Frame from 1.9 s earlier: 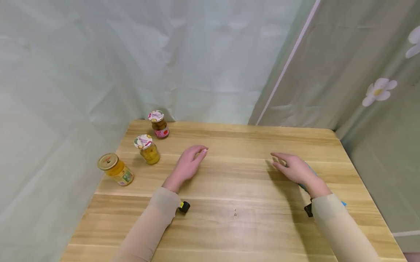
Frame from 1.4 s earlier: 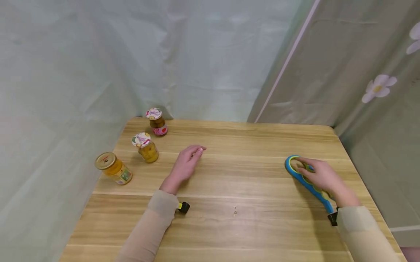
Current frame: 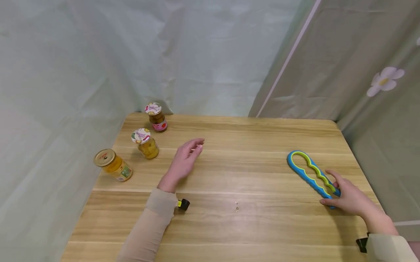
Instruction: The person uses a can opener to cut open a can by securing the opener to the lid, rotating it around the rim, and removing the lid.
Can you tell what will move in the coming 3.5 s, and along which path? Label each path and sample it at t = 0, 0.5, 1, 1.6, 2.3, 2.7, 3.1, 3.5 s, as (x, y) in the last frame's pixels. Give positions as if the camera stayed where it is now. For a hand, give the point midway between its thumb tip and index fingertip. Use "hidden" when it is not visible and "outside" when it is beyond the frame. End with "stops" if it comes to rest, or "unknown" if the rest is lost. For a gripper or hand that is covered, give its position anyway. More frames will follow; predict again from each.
blue and green jar opener: (312, 175) (312, 175) (312, 173) (311, 163) (283, 134) (278, 132) stops
left hand: (195, 143) (196, 141) (196, 144) (195, 143) (193, 142) (185, 138) (177, 131) (164, 126)
right hand: (316, 186) (317, 188) (321, 188) (322, 176) (289, 144) (282, 141) stops

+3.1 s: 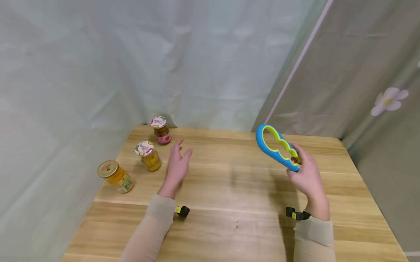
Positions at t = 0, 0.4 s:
left hand: (180, 143) (167, 137)

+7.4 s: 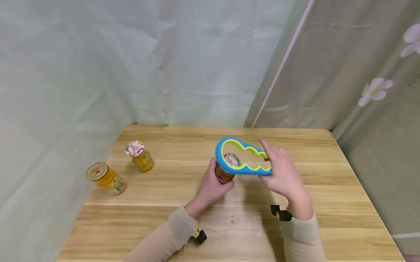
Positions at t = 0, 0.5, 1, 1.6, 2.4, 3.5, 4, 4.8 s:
blue and green jar opener: (244, 158) (233, 168) (231, 169) (231, 171) (232, 172) (233, 182) (236, 180) (258, 151)
small jam jar with pink label: (225, 173) (229, 178) (229, 179) (228, 180) (229, 182) (229, 187) (229, 186) (231, 179)
white patterned jar lid: (231, 161) (235, 168) (235, 170) (235, 171) (236, 173) (237, 181) (241, 179) (261, 153)
left hand: (223, 171) (228, 177) (227, 179) (228, 180) (230, 181) (233, 190) (232, 188) (230, 182)
right hand: (254, 156) (244, 162) (244, 165) (243, 170) (246, 173) (245, 178) (247, 177) (263, 163)

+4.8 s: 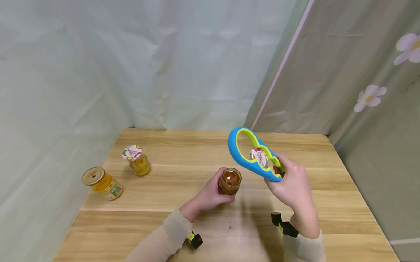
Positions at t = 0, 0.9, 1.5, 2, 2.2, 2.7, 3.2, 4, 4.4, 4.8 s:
blue and green jar opener: (256, 155) (264, 151) stops
small jam jar with pink label: (229, 183) (232, 173) (238, 160) (243, 156) stops
white patterned jar lid: (259, 157) (267, 153) stops
left hand: (228, 186) (227, 174) (232, 161) (236, 157) (237, 156) (237, 155) (236, 154) (236, 154) (236, 154) (233, 153)
right hand: (261, 167) (269, 166) stops

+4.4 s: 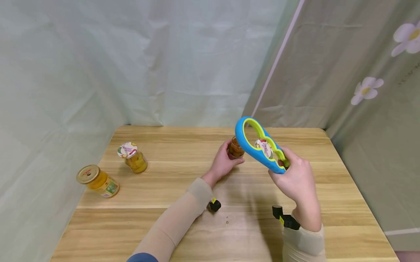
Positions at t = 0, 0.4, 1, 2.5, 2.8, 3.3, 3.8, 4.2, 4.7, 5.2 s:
blue and green jar opener: (261, 146) (261, 146) (260, 147) (242, 160) (238, 166) (235, 171) (234, 172) (233, 175) stops
white patterned jar lid: (264, 148) (264, 148) (262, 148) (246, 162) (242, 168) (239, 171) (238, 173) stops
left hand: (232, 150) (230, 149) (217, 147) (217, 157) (222, 163) (229, 167) stops
right hand: (267, 161) (267, 162) (266, 162) (251, 166) (247, 170) (243, 172) (243, 172) (242, 173) (241, 173) (239, 169)

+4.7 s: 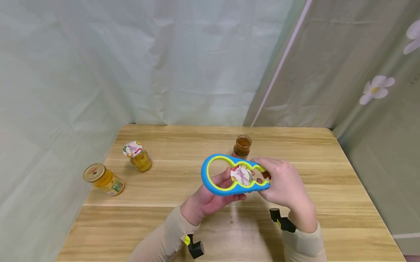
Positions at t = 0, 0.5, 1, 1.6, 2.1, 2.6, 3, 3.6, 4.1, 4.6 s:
blue and green jar opener: (236, 175) (236, 176) (235, 177) (243, 167) (264, 148) (273, 144) (276, 144) (274, 144) (271, 145) (270, 145)
left hand: (232, 169) (232, 168) (231, 169) (235, 175) (237, 177) (237, 177) (234, 173) (234, 177) stops
right hand: (245, 174) (243, 170) (242, 170) (251, 163) (271, 152) (277, 150) (279, 150) (279, 150) (277, 151) (276, 150)

